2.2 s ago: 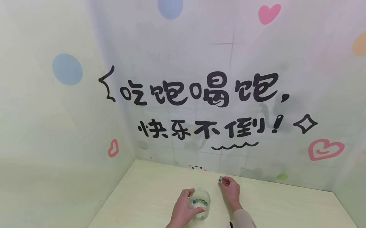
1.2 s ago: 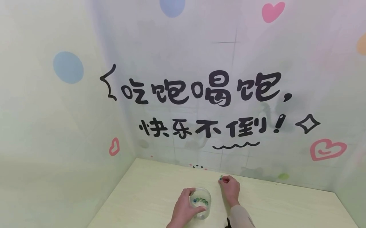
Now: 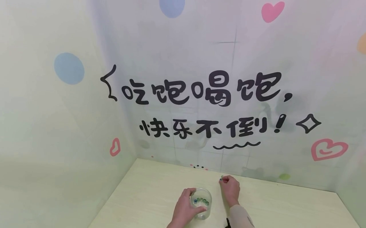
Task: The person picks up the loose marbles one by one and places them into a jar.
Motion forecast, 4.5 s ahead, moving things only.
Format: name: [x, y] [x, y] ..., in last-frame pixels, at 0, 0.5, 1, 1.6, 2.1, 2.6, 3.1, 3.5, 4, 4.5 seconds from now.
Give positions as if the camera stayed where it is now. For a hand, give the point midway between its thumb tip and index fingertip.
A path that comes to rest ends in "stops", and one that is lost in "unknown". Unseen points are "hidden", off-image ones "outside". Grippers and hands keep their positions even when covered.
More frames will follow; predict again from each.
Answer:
blue glass marble: [221, 180] [221, 180] [222, 179] [223, 180] [222, 182] [220, 182] [219, 182] [219, 183] [214, 189] [212, 194]
right hand: [216, 180] [217, 180] [217, 179] [218, 181] [218, 182] [216, 182] [215, 181] [214, 183] [209, 188] [207, 192]

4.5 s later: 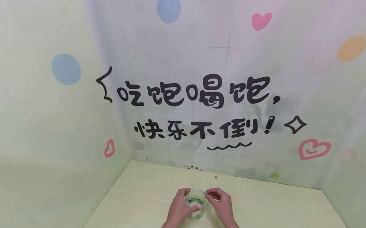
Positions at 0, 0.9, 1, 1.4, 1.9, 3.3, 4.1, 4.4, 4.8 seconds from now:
blue glass marble: [206, 193] [204, 195] [203, 195] [200, 193] [198, 190] hidden hidden hidden hidden
right hand: [201, 192] [198, 194] [198, 194] [196, 191] [193, 189] [198, 183] [208, 175] stops

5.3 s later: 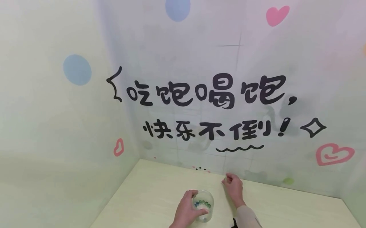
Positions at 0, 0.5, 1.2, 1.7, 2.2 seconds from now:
pale yellow-green glass marble: [227, 179] [227, 179] [226, 180] [227, 184] [227, 187]

